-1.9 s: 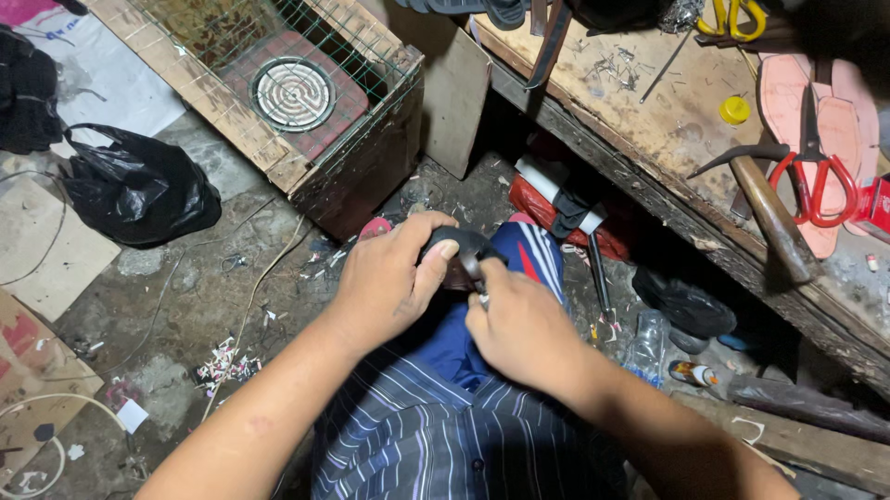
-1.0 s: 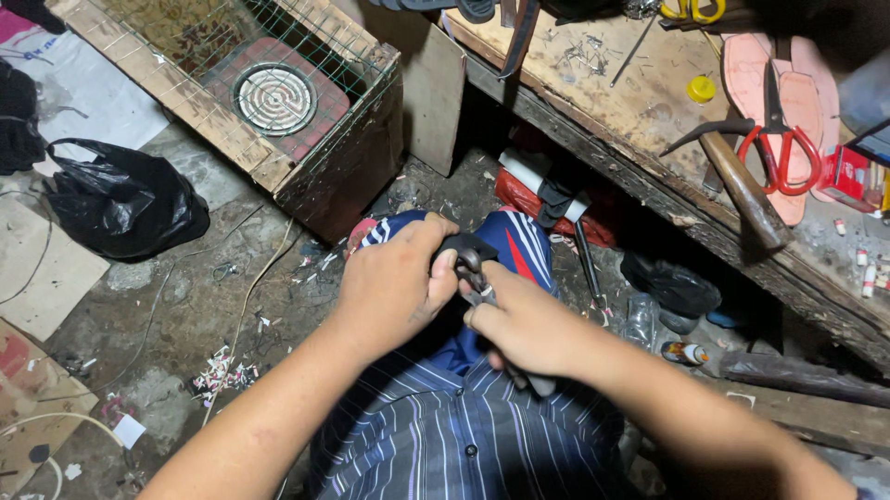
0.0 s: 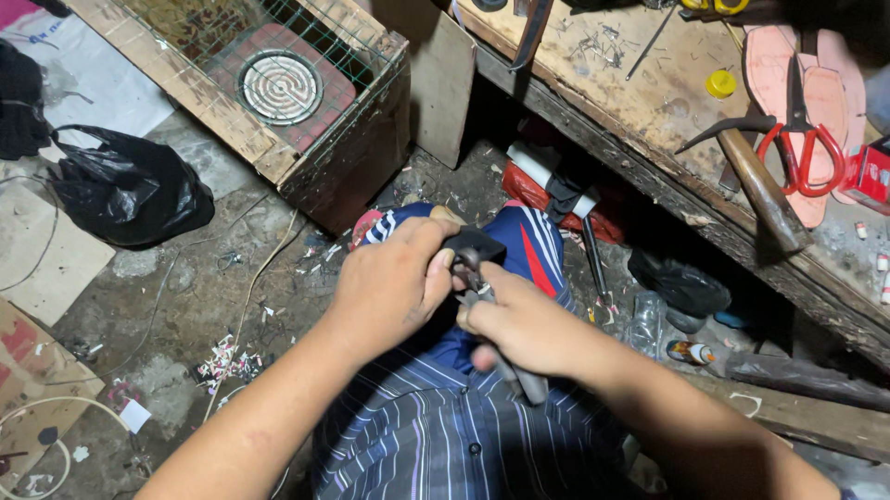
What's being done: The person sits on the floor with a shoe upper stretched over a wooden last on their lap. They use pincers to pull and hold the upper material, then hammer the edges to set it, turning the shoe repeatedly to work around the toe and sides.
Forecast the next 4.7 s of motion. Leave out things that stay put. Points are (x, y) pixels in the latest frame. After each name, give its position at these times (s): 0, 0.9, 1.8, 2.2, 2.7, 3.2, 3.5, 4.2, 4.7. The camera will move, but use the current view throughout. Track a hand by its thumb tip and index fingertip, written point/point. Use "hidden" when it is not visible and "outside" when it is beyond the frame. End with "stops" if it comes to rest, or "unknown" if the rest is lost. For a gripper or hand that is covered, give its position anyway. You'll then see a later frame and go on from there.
black shoe upper on wooden last: (463, 247) (455, 246) (447, 244) (441, 241) (441, 246) (441, 241) (440, 244) (441, 266) (479, 270)
grey-handled metal pincers: (480, 294) (466, 293) (458, 293) (439, 293) (455, 322) (432, 319) (447, 327) (534, 355) (519, 337)
wooden-handled cobbler's hammer: (755, 178) (755, 178) (755, 178) (755, 178) (755, 178) (755, 178) (755, 178) (755, 178) (739, 167)
left hand: (448, 256)/(451, 231) (437, 260)/(436, 238) (421, 255)/(415, 233) (417, 245)/(405, 235) (418, 258)/(403, 247) (417, 246)/(386, 243) (418, 259)/(390, 247) (411, 294)/(376, 270) (491, 169)/(511, 195)
right hand: (470, 318)/(457, 303) (461, 305)/(459, 288) (447, 312)/(439, 300) (424, 313)/(414, 289) (436, 314)/(423, 307) (420, 297)/(395, 310) (422, 303)/(412, 310) (536, 359)/(539, 323) (723, 195)/(761, 188)

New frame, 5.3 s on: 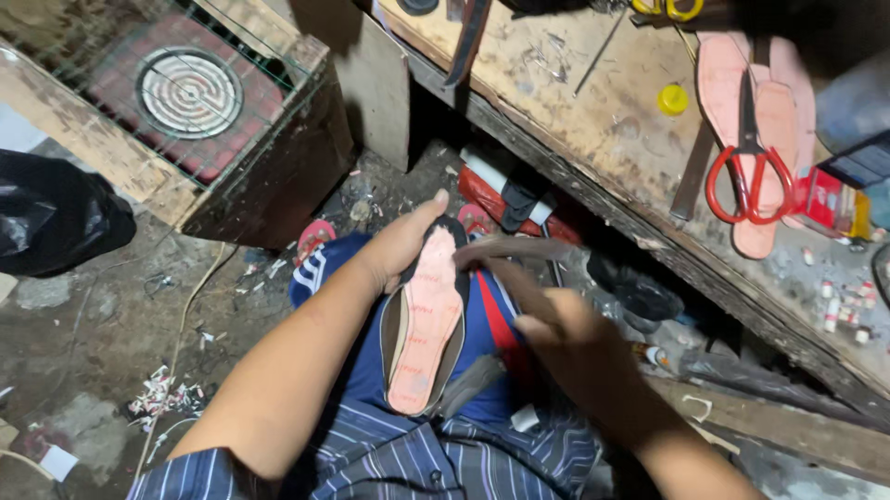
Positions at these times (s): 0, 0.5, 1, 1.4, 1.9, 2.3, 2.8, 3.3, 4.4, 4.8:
black shoe upper on wooden last: (430, 317) (429, 317) (428, 319) (400, 325) (339, 303) (427, 314) (438, 289) (432, 284) (387, 287) (313, 325)
grey-handled metal pincers: (469, 385) (469, 385) (469, 385) (469, 385) (491, 388) (529, 408) (695, 206) (705, 209) stops
wooden-handled cobbler's hammer: (526, 285) (595, 263) (530, 254) (552, 359) (531, 384) (561, 398) (740, 219) (788, 466) (610, 347) (460, 403)
left hand: (449, 187)/(472, 230) (451, 190)/(473, 248) (448, 187)/(472, 243) (409, 280)/(423, 258) (353, 311)/(338, 242) (420, 326)/(430, 272) (439, 297)/(432, 258) (444, 291)/(448, 277) (383, 309)/(376, 233) (336, 344)/(324, 284)
right hand: (537, 333)/(552, 314) (538, 285)/(544, 289) (519, 306)/(527, 298) (515, 381)/(520, 360) (528, 397)/(536, 370) (559, 454)/(564, 422) (686, 221)/(726, 209) (595, 394)/(588, 393) (569, 355)/(580, 303) (486, 364)/(499, 296)

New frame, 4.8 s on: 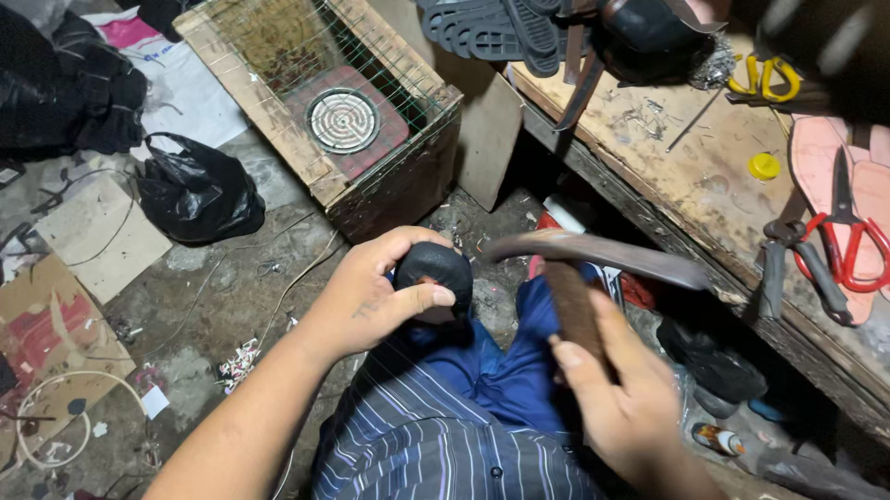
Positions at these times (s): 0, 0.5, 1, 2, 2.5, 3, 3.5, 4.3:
black shoe upper on wooden last: (432, 282) (403, 278) (363, 256) (471, 334) (435, 325) (437, 316) (436, 316) (456, 341)
wooden-handled cobbler's hammer: (574, 308) (517, 284) (576, 389) (540, 390) stops
left hand: (448, 299)/(446, 253) (412, 284)/(404, 250) (330, 217)/(340, 215) (459, 332)/(460, 271) (427, 254)/(433, 225) (427, 239)/(427, 241) (453, 278)/(442, 223) (485, 372)/(431, 263)
right hand: (564, 352)/(584, 297) (528, 331)/(553, 259) (594, 421)/(588, 377) (502, 294)/(502, 250) (473, 264)/(462, 249) (449, 228)/(453, 231) (444, 244)/(439, 236) (492, 394)/(493, 415)

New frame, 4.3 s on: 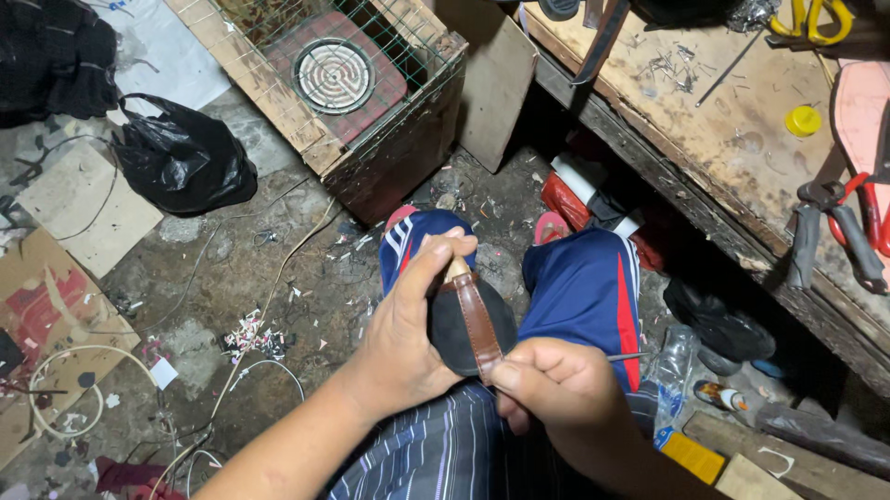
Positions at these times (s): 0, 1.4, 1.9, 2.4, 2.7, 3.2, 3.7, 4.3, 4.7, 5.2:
black shoe upper on wooden last: (469, 322) (432, 205) (485, 266) (504, 295) (496, 243) (458, 169) (445, 202) (454, 263) (468, 325) (422, 289)
grey-handled metal pincers: (827, 232) (622, 290) (544, 350) (570, 371) (558, 306) (502, 210) (501, 283) (532, 348) (642, 262) (810, 187)
left hand: (500, 355)/(442, 245) (463, 243)/(412, 133) (501, 292)/(478, 194) (524, 311)/(508, 232) (497, 265)/(494, 170) (468, 180)/(441, 93) (459, 224)/(448, 120) (471, 290)/(421, 174) (482, 340)/(473, 250) (391, 238)/(411, 210)
right hand: (506, 374)/(507, 395) (596, 335)/(570, 292) (541, 396)/(526, 315) (567, 419)/(528, 358) (546, 336)/(537, 295) (486, 224)/(499, 202) (504, 310)/(478, 280) (544, 361)/(523, 328) (620, 287)/(633, 247) (782, 194)/(826, 163)

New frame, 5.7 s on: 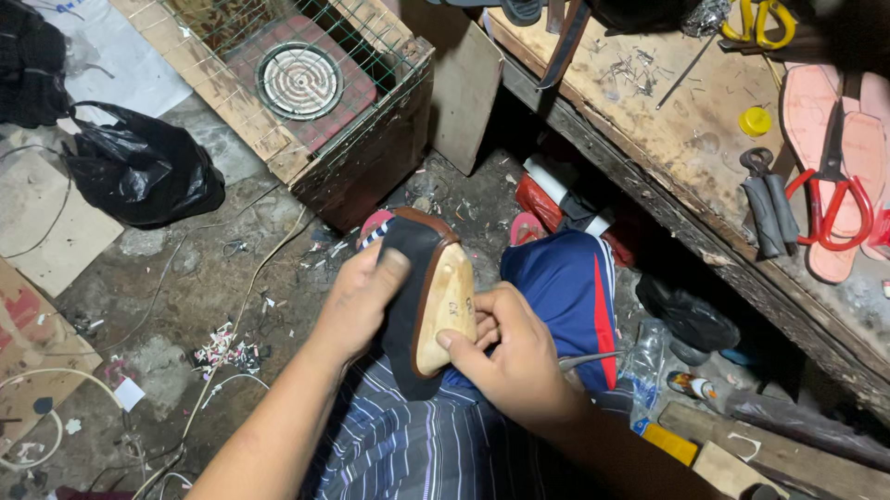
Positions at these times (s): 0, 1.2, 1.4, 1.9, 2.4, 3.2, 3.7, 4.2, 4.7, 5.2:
black shoe upper on wooden last: (424, 299) (436, 306) (421, 290) (449, 264) (496, 273) (496, 271) (499, 270) (489, 274) stops
grey-handled metal pincers: (766, 203) (766, 203) (766, 203) (766, 203) (766, 203) (766, 203) (790, 192) (602, 320) (542, 311) (537, 320)
wooden-handled cobbler's hammer: (577, 372) (577, 372) (577, 372) (577, 372) (556, 379) (686, 171) (696, 195) stops
left hand: (402, 255)/(425, 245) (432, 273)/(440, 268) (400, 245)/(409, 243) (434, 255)/(453, 261) (500, 278)/(508, 241) (506, 270)/(508, 239) (510, 273)/(517, 245) (508, 301)/(520, 263) (506, 308)/(522, 268) (501, 299)/(511, 262)
right hand: (451, 341)/(472, 313) (451, 276)/(469, 234) (440, 299)/(460, 244) (486, 289)/(475, 302) (548, 417)/(562, 395) (665, 190)/(689, 157) (788, 166)/(794, 165) (582, 336)/(573, 293) (542, 333)/(559, 326) (538, 345)/(555, 339)

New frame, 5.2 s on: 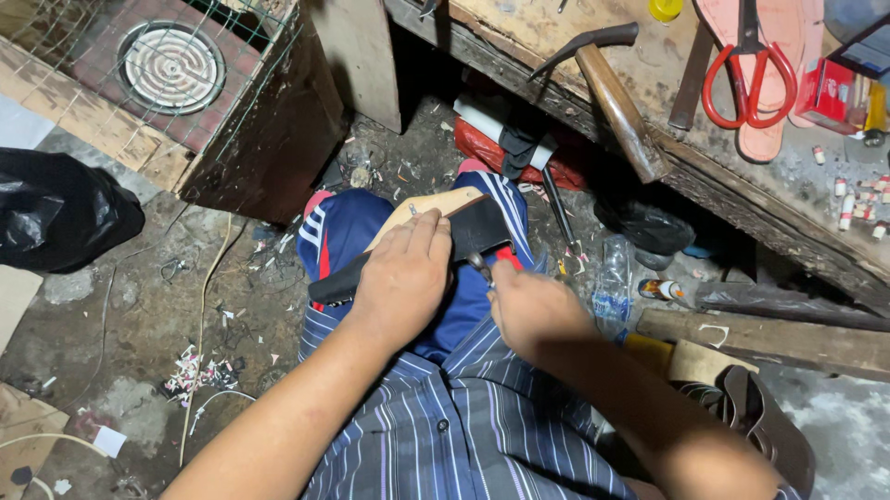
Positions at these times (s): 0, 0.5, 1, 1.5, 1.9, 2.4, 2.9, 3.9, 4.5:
black shoe upper on wooden last: (417, 240) (422, 230) (439, 232) (429, 176) (407, 231) (399, 232) (408, 223) (433, 215) (439, 237)
grey-handled metal pincers: (484, 271) (472, 248) (475, 281) (554, 264) (446, 295) (400, 287) (408, 282) (499, 271) (503, 254)
left hand: (440, 260)/(441, 219) (454, 233)/(442, 188) (450, 225)/(429, 201) (380, 160)/(335, 79) (349, 279)/(347, 234) (351, 283)/(356, 244) (365, 294)/(372, 240) (394, 255)/(395, 202) (387, 277)/(396, 224)
right hand: (491, 295)/(508, 285) (483, 277)/(494, 255) (492, 300)/(486, 270) (530, 287)/(525, 260) (445, 322)/(435, 281) (404, 312)/(416, 285) (419, 300)/(427, 284) (486, 260)/(474, 254) (493, 272)/(494, 252)

